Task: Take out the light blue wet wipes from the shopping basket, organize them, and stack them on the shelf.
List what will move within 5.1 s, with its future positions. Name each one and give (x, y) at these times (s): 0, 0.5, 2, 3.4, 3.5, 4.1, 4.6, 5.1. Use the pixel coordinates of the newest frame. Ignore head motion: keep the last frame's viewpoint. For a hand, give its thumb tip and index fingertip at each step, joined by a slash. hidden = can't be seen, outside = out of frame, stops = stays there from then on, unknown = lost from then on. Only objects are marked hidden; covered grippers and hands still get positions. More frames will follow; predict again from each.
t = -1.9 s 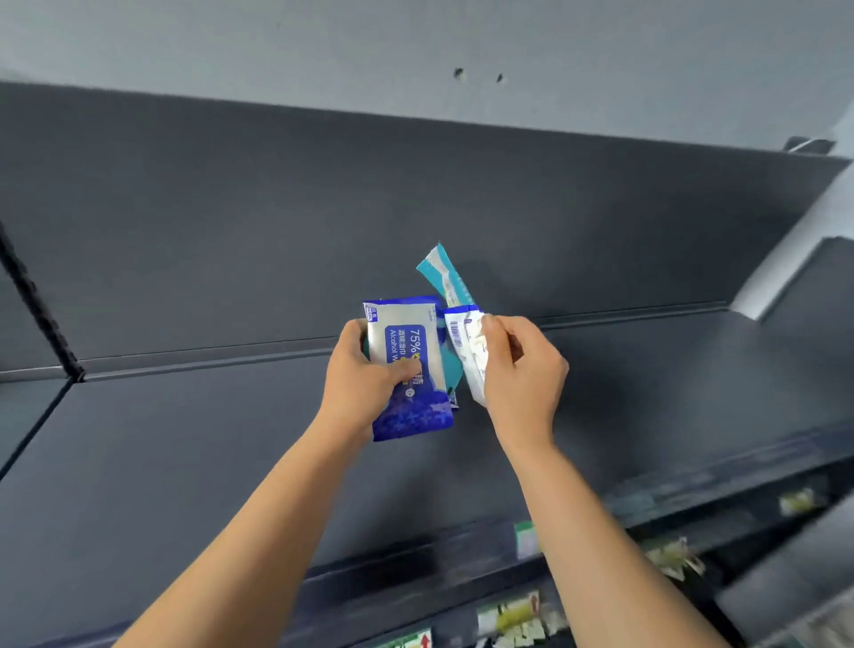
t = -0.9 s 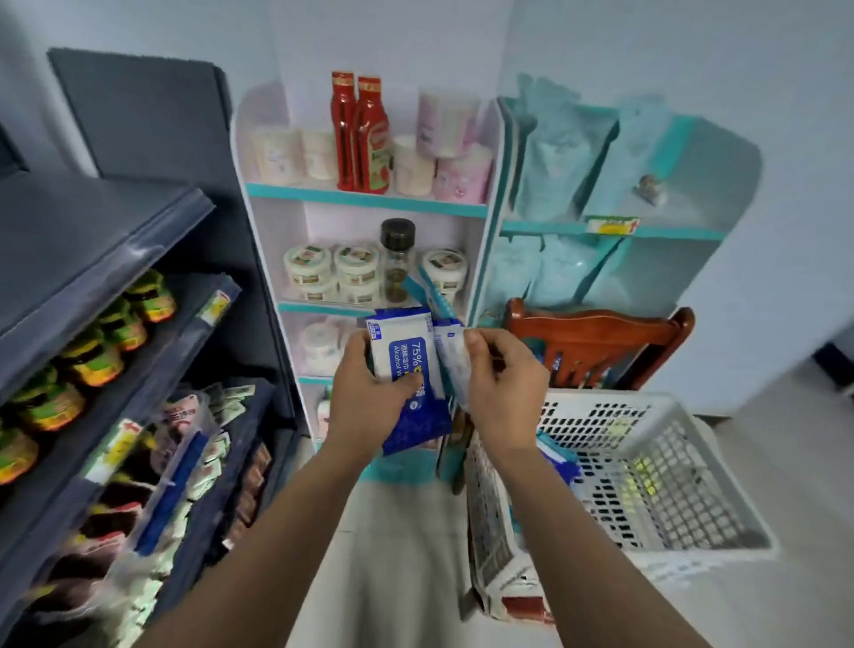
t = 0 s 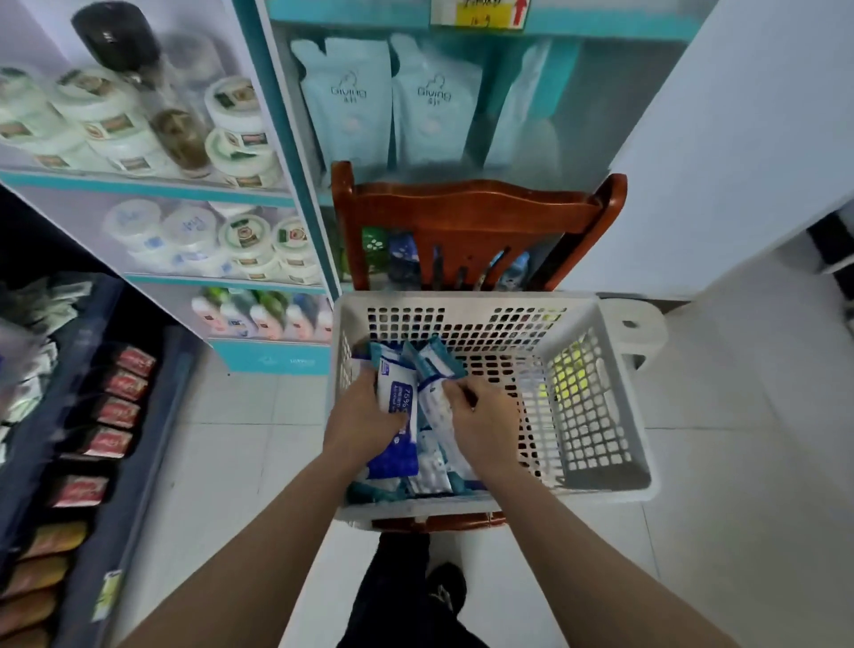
dark blue alcohol wipes pack: (395, 414) (408, 409) (515, 408) (538, 369) (538, 369) hidden hidden hidden
bunch of teal and blue-white wipes packs: (438, 394) (436, 369) (444, 361) hidden hidden hidden hidden hidden
dark blue alcohol wipes pack: hidden hidden hidden (408, 343) (412, 335) (501, 376) (515, 389) (515, 389)
dark blue alcohol wipes pack: hidden hidden hidden (468, 348) (477, 346) (532, 369) (519, 364) (519, 364)
light blue wet wipes pack: hidden hidden hidden (493, 413) (493, 413) (493, 413) (493, 413) (508, 438)
light blue wet wipes pack: hidden hidden hidden hidden hidden (446, 352) (439, 349) (456, 367)
left hand: (407, 412)/(395, 382) (399, 426)/(382, 378) (447, 371)/(433, 352) (391, 330)/(388, 330) (391, 325)/(391, 323) (486, 365)/(482, 357) (463, 387)/(450, 375) (435, 376)/(445, 358)
right hand: (446, 381)/(446, 397) (424, 402)/(426, 403) (511, 401)/(510, 386) (480, 344)/(480, 335) (487, 341)/(492, 337) (530, 367)/(535, 360) (493, 441)/(472, 408) (514, 445)/(507, 441)

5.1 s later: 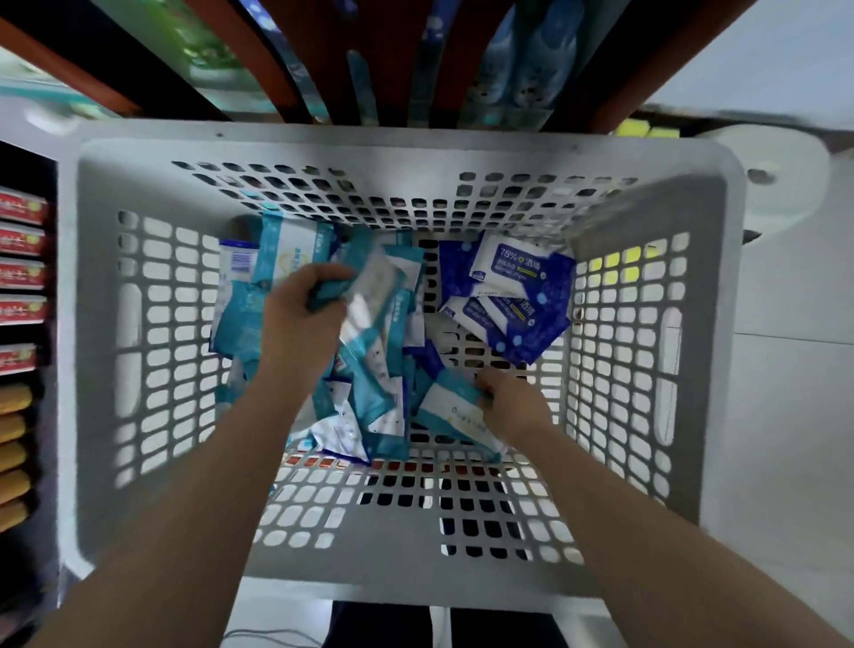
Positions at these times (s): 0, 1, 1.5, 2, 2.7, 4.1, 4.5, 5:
light blue wet wipes pack: (460, 413) (532, 419) (532, 419) (532, 419) hidden hidden hidden hidden
light blue wet wipes pack: (367, 297) (481, 402) (481, 402) (481, 402) (481, 402) hidden hidden hidden
light blue wet wipes pack: (247, 323) (247, 323) (318, 382) (297, 350) hidden hidden hidden hidden
light blue wet wipes pack: (370, 374) (370, 374) (347, 345) (364, 343) (554, 387) (472, 410) (472, 410) hidden
light blue wet wipes pack: (294, 253) (294, 253) (294, 253) (294, 253) (294, 253) (294, 253) (294, 253) (317, 273)
dark blue alcohol wipes pack: hidden hidden hidden hidden (367, 357) (467, 284) (450, 286) (450, 286)
left hand: (338, 304)/(352, 274) (295, 351)/(298, 289) (327, 386)/(317, 365) (312, 383)/(282, 350) (360, 373)/(365, 341) (452, 324)/(460, 280) (395, 293)/(391, 259) (290, 293)/(271, 258)
right hand: (485, 398)/(478, 386) (356, 399)/(386, 385) (377, 376)/(388, 365) (369, 366)/(386, 333) (455, 361)/(463, 336) (515, 331)/(523, 276) (480, 310)/(486, 265) (351, 326)/(375, 278)

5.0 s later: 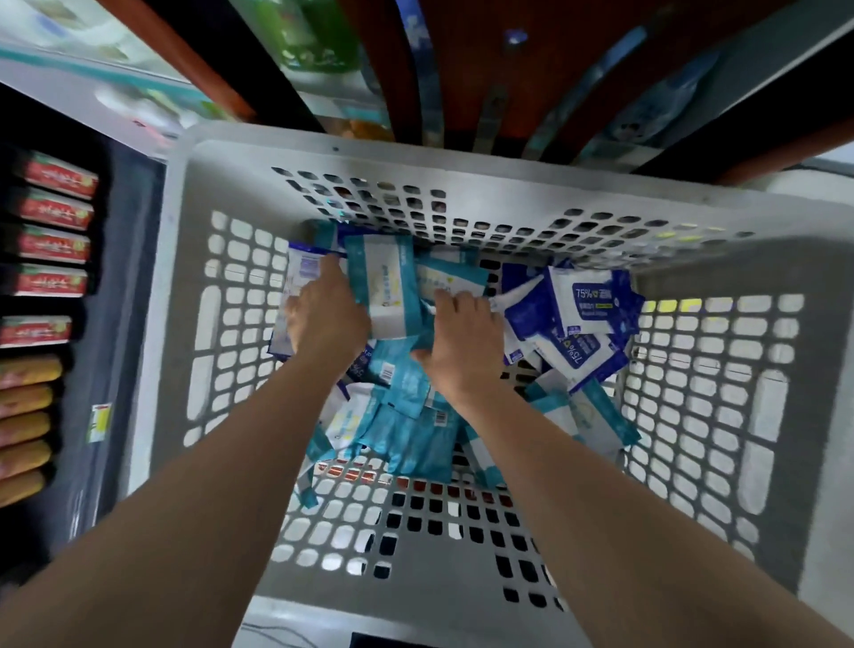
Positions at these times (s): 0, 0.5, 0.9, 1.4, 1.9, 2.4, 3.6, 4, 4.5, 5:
light blue wet wipes pack: (384, 286) (412, 293) (408, 282) (415, 350) (541, 464) (573, 471) (573, 471) hidden hidden hidden
light blue wet wipes pack: (407, 374) (409, 383) (452, 329) (484, 343) (559, 428) (573, 427) (573, 427) hidden hidden hidden
bunch of light blue wet wipes packs: (416, 434) (416, 434) (416, 434) (416, 434) (416, 434) (414, 425) (422, 384) (520, 439) (542, 462) (518, 465)
left hand: (353, 302)/(337, 265) (417, 309)/(370, 282) (376, 315)/(381, 285) (405, 335)/(410, 343) (518, 461)/(517, 430) (349, 410)/(364, 388) (413, 349)/(413, 348) (503, 418)/(490, 392) (497, 439)/(480, 417) (391, 346)/(391, 284)
right hand: (411, 342)/(439, 295) (422, 354)/(430, 345) (472, 314)/(484, 303) (516, 317)/(515, 322) (589, 421)/(582, 407) (427, 418)/(436, 372) (428, 437)/(426, 430) (561, 419)/(574, 395) (580, 440)/(583, 392) (461, 336)/(443, 269)

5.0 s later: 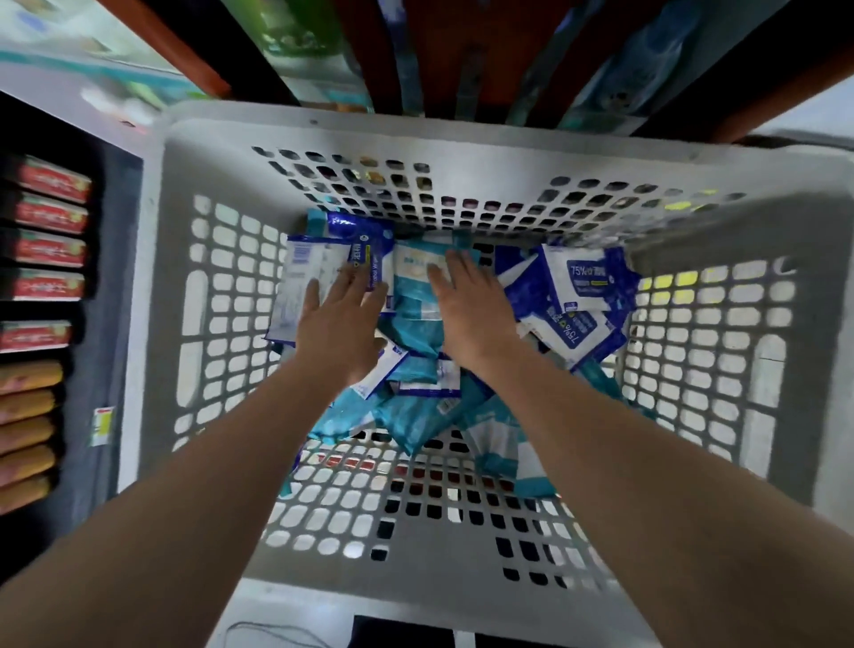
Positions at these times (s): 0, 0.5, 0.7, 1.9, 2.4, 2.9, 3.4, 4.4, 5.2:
dark blue alcohol wipes pack: (303, 285) (303, 285) (303, 285) (303, 285) (303, 285) (318, 270) (370, 276) (479, 268) (469, 262)
light blue wet wipes pack: (424, 267) (449, 259) (484, 266) (543, 425) (591, 415) (591, 415) (591, 415) hidden hidden
dark blue alcohol wipes pack: hidden hidden hidden (456, 310) (456, 310) (450, 299) (405, 353) (598, 286) (626, 289)
left hand: (384, 332)/(382, 270) (395, 322)/(392, 305) (448, 349)/(423, 299) (522, 444)/(516, 430) (424, 352)/(417, 312) (316, 302)/(303, 265) (364, 266)/(358, 265) (494, 299)/(494, 294) (350, 347)/(322, 299)
right hand: (455, 320)/(434, 253) (494, 256)/(484, 240) (530, 282)/(521, 269) (581, 437)/(598, 415) (477, 374)/(478, 353) (453, 339)/(442, 299) (424, 325)/(420, 331) (639, 258)/(676, 248) (422, 345)/(422, 316)

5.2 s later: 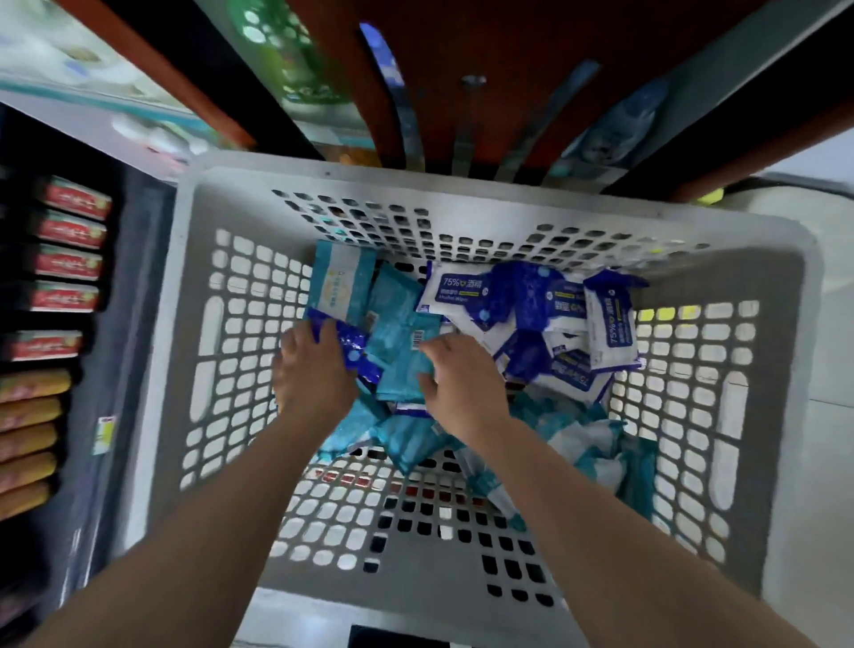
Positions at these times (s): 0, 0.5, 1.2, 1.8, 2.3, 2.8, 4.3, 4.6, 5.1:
dark blue alcohol wipes pack: (350, 347) (334, 353) (374, 347) (428, 347) (474, 276) (452, 265) (438, 303) stops
light blue wet wipes pack: hidden hidden hidden (376, 353) (442, 310) (424, 311) (344, 327) (344, 322) (429, 405)
light blue wet wipes pack: (342, 281) (342, 281) (342, 281) (342, 281) (342, 281) (342, 281) (342, 281) (327, 258) (442, 325)
light blue wet wipes pack: hidden hidden hidden hidden hidden hidden hidden (402, 334) (544, 335)
left hand: (350, 368)/(326, 322) (328, 360)/(318, 342) (366, 421)/(338, 384) (354, 338)/(349, 342) (391, 366)/(409, 358) (411, 294)/(401, 289) (325, 302)/(330, 302) (302, 298)/(309, 303) (396, 373)/(402, 372)
right hand: (419, 369)/(420, 341) (346, 380)/(360, 363) (395, 341)/(400, 343) (445, 329)/(447, 348) (459, 299)/(478, 296) (453, 274)/(463, 275) (373, 374)/(385, 302) (380, 349)/(405, 302) (540, 355)/(545, 380)

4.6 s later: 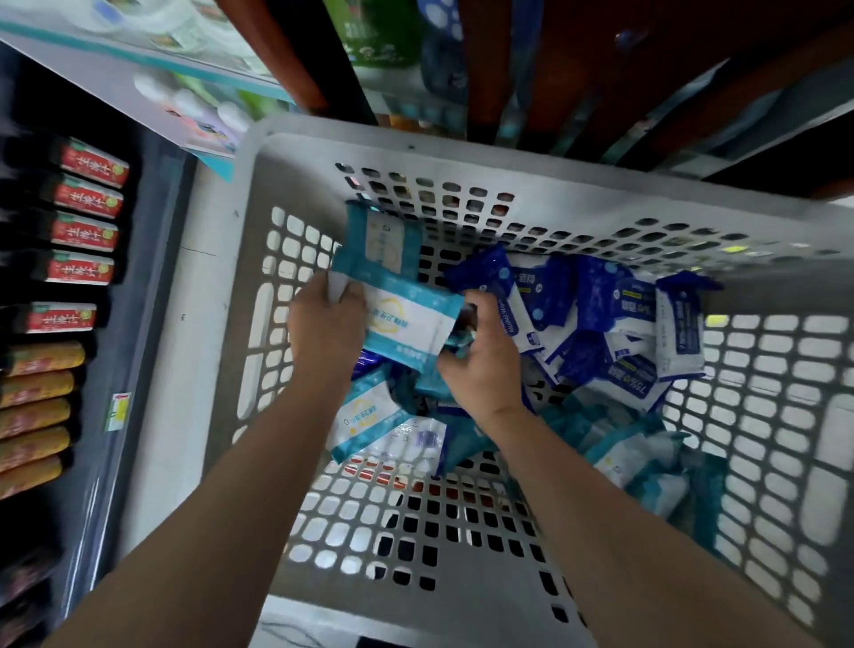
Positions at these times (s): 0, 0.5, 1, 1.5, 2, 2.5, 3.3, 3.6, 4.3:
light blue wet wipes pack: (396, 314) (489, 410) (405, 361) (417, 354) (527, 444) (583, 513) hidden hidden hidden
light blue wet wipes pack: (383, 243) (509, 324) (388, 290) (395, 279) (568, 364) (622, 447) hidden hidden hidden
light blue wet wipes pack: (460, 331) (637, 344) (558, 364) (559, 307) (670, 404) (681, 534) (672, 485) stops
dark blue alcohol wipes pack: hidden (565, 392) (513, 326) (465, 283) stops
light blue wet wipes pack: hidden (382, 324) (382, 324) (382, 324) (382, 324) (382, 324) (393, 320) (400, 334) (521, 380)
light blue wet wipes pack: hidden hidden hidden hidden (479, 368) (479, 368) (447, 358) (441, 357) (568, 336)
left hand: (351, 286)/(360, 292) (454, 373)/(463, 374) (372, 352)/(368, 339) (384, 338)/(384, 329) (502, 402)/(513, 397) (625, 512)/(602, 423) (389, 347)/(368, 304) (396, 345)/(383, 330) (500, 416)/(532, 370)
right hand: (429, 344)/(458, 295) (617, 362)/(622, 390) (577, 337)/(587, 338) (561, 300)/(556, 313) (672, 386)/(668, 362) (652, 441)/(637, 398) (445, 373)/(471, 370) (424, 369)/(436, 372) (558, 331)/(541, 338)

